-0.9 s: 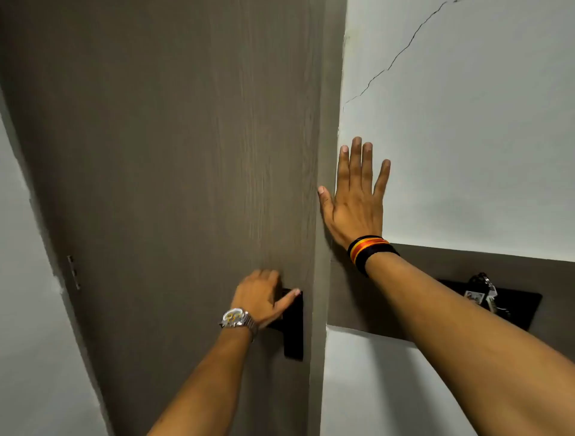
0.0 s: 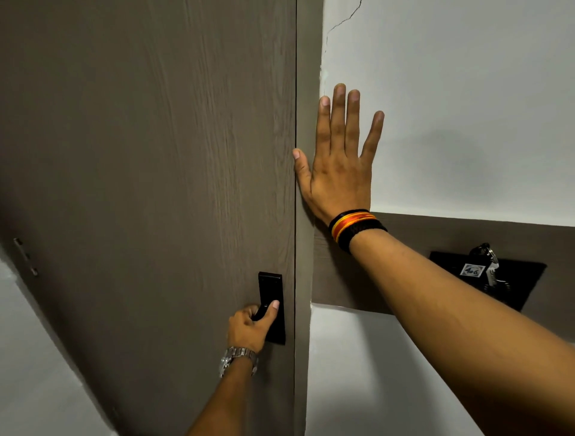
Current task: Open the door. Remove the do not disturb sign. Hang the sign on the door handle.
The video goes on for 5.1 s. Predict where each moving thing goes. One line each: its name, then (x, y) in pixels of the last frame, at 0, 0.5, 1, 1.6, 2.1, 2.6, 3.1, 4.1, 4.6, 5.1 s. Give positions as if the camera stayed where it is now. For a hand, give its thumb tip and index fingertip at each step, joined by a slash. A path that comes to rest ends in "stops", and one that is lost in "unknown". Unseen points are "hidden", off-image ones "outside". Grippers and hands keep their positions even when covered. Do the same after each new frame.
brown wooden door with black lever handle: (162, 211) (134, 227) (95, 264) (2, 346) outside outside outside (147, 228) (152, 219) (148, 212)
white and red do not disturb sign: hidden hidden (242, 435) outside outside (108, 413) (239, 289) (401, 169) stops
left hand: (276, 303)/(260, 315) (253, 350)/(223, 367) outside/(161, 413) outside outside outside outside (279, 327)/(252, 338) (286, 310)/(261, 322) (281, 305)/(256, 302)
right hand: (300, 145)/(334, 97) (306, 148)/(329, 102) (238, 363)/(229, 327) outside outside (90, 418)/(122, 421) (203, 265)/(242, 271) (363, 153)/(409, 157) (361, 154)/(404, 158) (360, 153)/(403, 156)

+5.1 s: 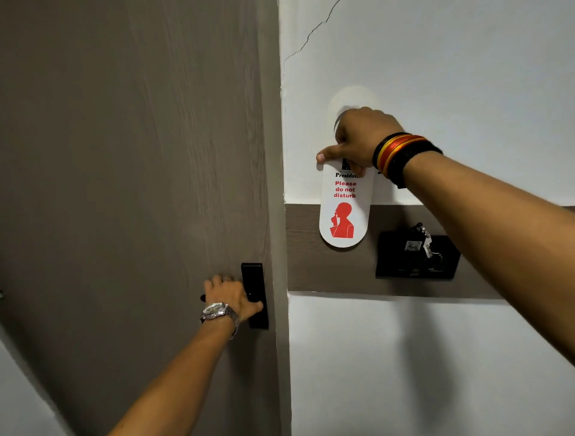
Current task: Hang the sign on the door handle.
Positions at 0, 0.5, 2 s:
white and red do not disturb sign: (348, 168) (371, 167) outside
left hand: (261, 297)/(237, 298) (347, 202)/(347, 209) outside
right hand: (317, 156)/(351, 157) (335, 146)/(377, 152) outside

